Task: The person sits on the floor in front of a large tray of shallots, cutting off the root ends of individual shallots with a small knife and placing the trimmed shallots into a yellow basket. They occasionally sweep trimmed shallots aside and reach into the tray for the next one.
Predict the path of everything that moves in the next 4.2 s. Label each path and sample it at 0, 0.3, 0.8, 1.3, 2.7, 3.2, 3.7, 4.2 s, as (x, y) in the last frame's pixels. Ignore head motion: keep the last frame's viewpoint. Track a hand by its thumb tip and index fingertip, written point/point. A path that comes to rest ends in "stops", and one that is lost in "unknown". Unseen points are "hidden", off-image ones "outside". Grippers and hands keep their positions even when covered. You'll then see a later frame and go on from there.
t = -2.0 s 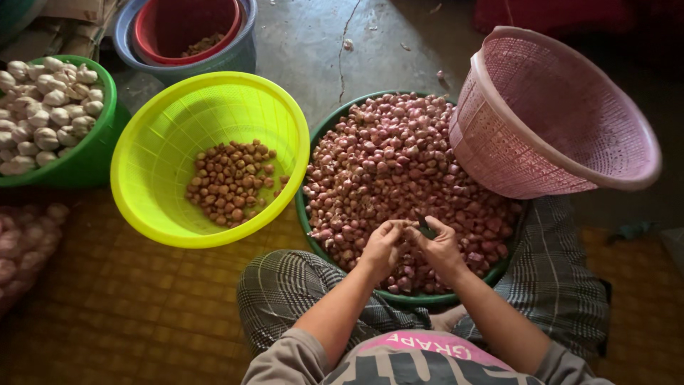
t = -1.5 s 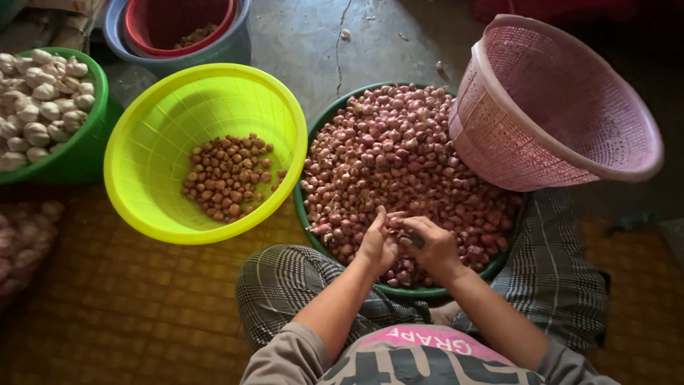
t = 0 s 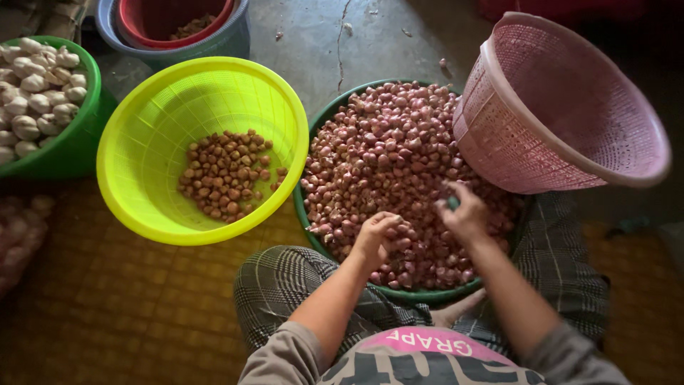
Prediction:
small green-handled knife: (451, 200) (439, 191) (424, 210) (412, 220) (433, 235) (435, 235) (447, 218) (418, 228)
left hand: (396, 218)/(398, 219) (394, 213)/(394, 213) (398, 218)/(400, 213) (398, 218)/(397, 214) (397, 235)/(401, 230) (405, 244)/(409, 239) (410, 226)/(409, 219) (402, 218)/(400, 215)
right hand: (439, 203)/(446, 186) (426, 193)/(432, 176) (409, 217)/(405, 209) (413, 226)/(407, 210) (414, 241)/(414, 228) (418, 239)/(416, 228) (433, 218)/(432, 214) (417, 232)/(411, 218)

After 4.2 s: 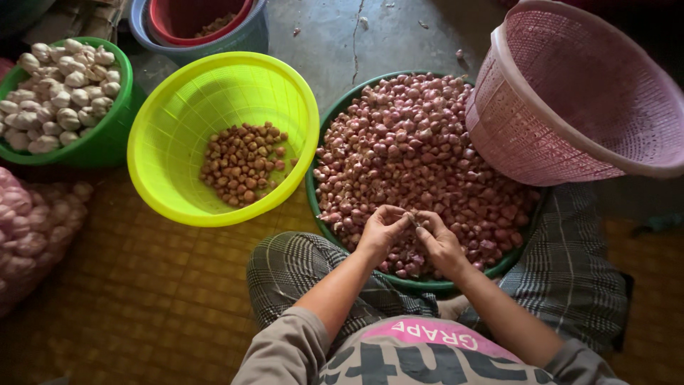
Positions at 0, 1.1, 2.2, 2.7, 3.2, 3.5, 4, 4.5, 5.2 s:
small green-handled knife: (420, 225) (444, 213) (444, 208) (438, 216) (445, 211) (443, 212) (436, 218) (437, 193) (429, 200)
left hand: (406, 214)/(404, 212) (417, 221)/(415, 216) (407, 211)/(412, 214) (412, 215)/(413, 215) (410, 214)/(418, 210) (410, 215)/(413, 211) (409, 211)/(414, 213) (406, 208)/(406, 211) (406, 206)/(404, 201)
right hand: (419, 228)/(414, 215) (427, 216)/(430, 202) (424, 214)/(428, 189) (418, 220)/(425, 195) (428, 214)/(431, 198) (425, 215)/(427, 197) (419, 226)/(420, 203) (428, 197)/(434, 178) (414, 198)/(419, 181)

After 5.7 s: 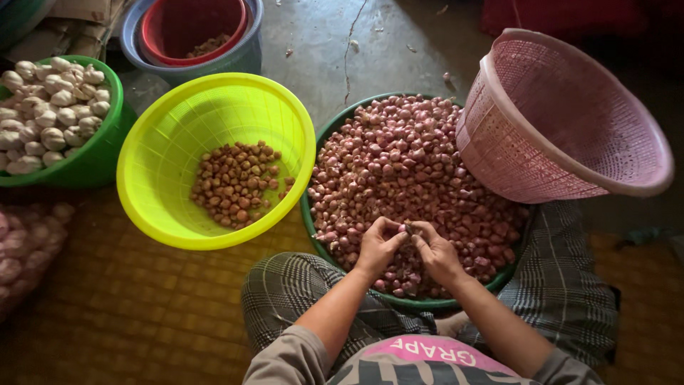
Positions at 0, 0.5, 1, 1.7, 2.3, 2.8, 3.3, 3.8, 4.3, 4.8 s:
small green-handled knife: (415, 233) (436, 234) (439, 236) (430, 226) (429, 232) (433, 231) (435, 228) (426, 247) (430, 247) (424, 249)
shallot: hidden hidden (376, 221) (410, 230) (401, 233) hidden hidden hidden hidden hidden
shallot: hidden hidden hidden hidden hidden (382, 216) (299, 178) hidden hidden hidden
left hand: (406, 233)/(401, 229) (404, 231)/(409, 229) (377, 211)/(384, 218) (407, 232)/(408, 230) (404, 231)/(398, 230) (371, 210)/(389, 208) (294, 171)/(312, 162) (373, 240)/(374, 240) (412, 244)/(409, 242) (404, 241)/(400, 247)
right hand: (416, 238)/(411, 225) (421, 237)/(427, 211) (420, 235)/(422, 219) (415, 228)/(413, 228) (414, 233)/(416, 221) (417, 231)/(415, 223) (421, 229)/(418, 222) (412, 249)/(412, 238) (411, 247)/(411, 243) (408, 249)/(405, 244)

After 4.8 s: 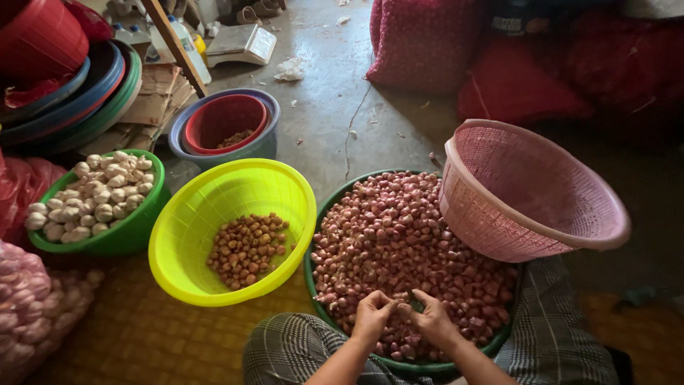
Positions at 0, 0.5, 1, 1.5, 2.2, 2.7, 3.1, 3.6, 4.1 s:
small green-handled knife: (416, 304) (421, 297) (407, 297) (411, 304) (431, 298) (422, 310) (418, 305) (405, 299) (412, 304)
left hand: (398, 297)/(395, 303) (394, 295)/(399, 298) (398, 300)/(395, 297) (402, 307)/(399, 304) (381, 295)/(384, 292) (395, 312)/(391, 308) (400, 298)/(400, 298) (394, 291)/(393, 292) (402, 300)/(398, 298)
right hand: (400, 303)/(398, 299) (409, 299)/(407, 296) (410, 304)/(404, 289) (409, 302)/(404, 302) (414, 300)/(419, 292) (402, 313)/(405, 298) (406, 303)/(404, 301) stops

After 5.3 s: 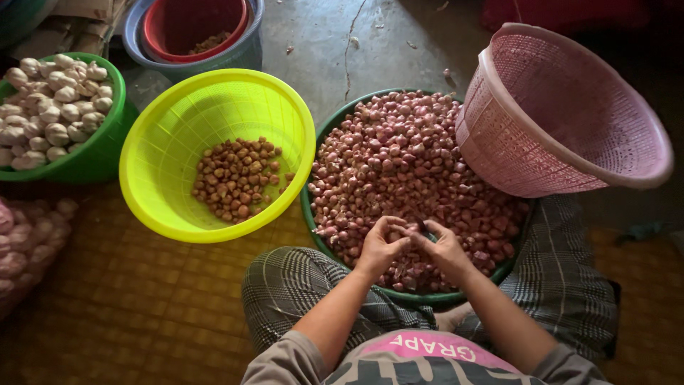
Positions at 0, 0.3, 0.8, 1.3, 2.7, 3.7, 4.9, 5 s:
small green-handled knife: (429, 234) (433, 228) (435, 231) (422, 247) (417, 248) (413, 237) (415, 248) (411, 247)
shallot: hidden hidden hidden hidden (403, 241) (403, 233) (390, 232) (394, 230)
left hand: (410, 236)/(407, 224) (412, 241)/(410, 228) (395, 224)/(391, 234) (389, 261)/(391, 254) (403, 241)/(402, 241) (406, 232)/(403, 233) (390, 231)/(388, 226) (389, 230)/(391, 223)
right hand: (416, 231)/(415, 222) (419, 229)/(416, 230) (421, 233)/(422, 224) (404, 249)/(404, 238) (402, 249)/(403, 240) (412, 243)/(406, 233) (414, 241)/(402, 229) (411, 242)/(400, 226)

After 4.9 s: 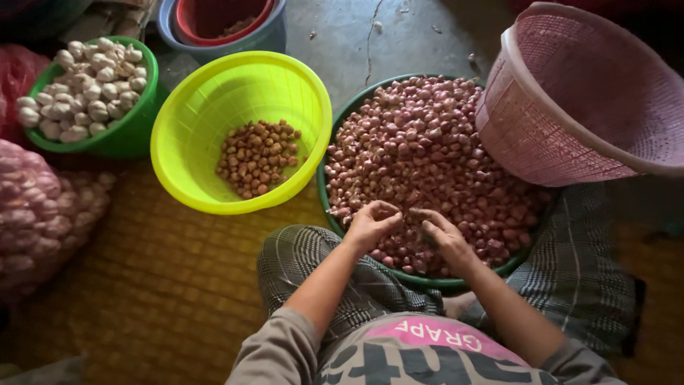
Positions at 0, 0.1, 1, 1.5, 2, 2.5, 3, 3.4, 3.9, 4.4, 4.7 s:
small green-handled knife: (425, 232) (421, 230) (417, 220) (422, 224) (434, 222) (438, 218) (432, 225) (433, 220) (443, 221) (420, 227) (427, 218)
shallot: (402, 215) (405, 213) (407, 214) (414, 220) (412, 223) (416, 224) (411, 228) (410, 225) hidden hidden hidden
left hand: (402, 214)/(400, 209) (400, 213)/(403, 206) (405, 216)/(401, 214) (415, 224)/(410, 221) (409, 221)/(410, 219) (417, 227)/(412, 219) (417, 239)/(412, 222) (416, 233)/(410, 220) (362, 207)/(357, 201) (406, 214)/(402, 218) (410, 220)/(408, 219)
right hand: (425, 224)/(414, 213) (421, 225)/(412, 209) (415, 220)/(408, 209) (419, 215)/(414, 207) (420, 224)/(419, 220) (423, 221)/(422, 219) (415, 226)/(416, 226) (419, 228)/(419, 213) (426, 224)/(424, 214) (403, 230)/(404, 223) (413, 218)/(411, 216)

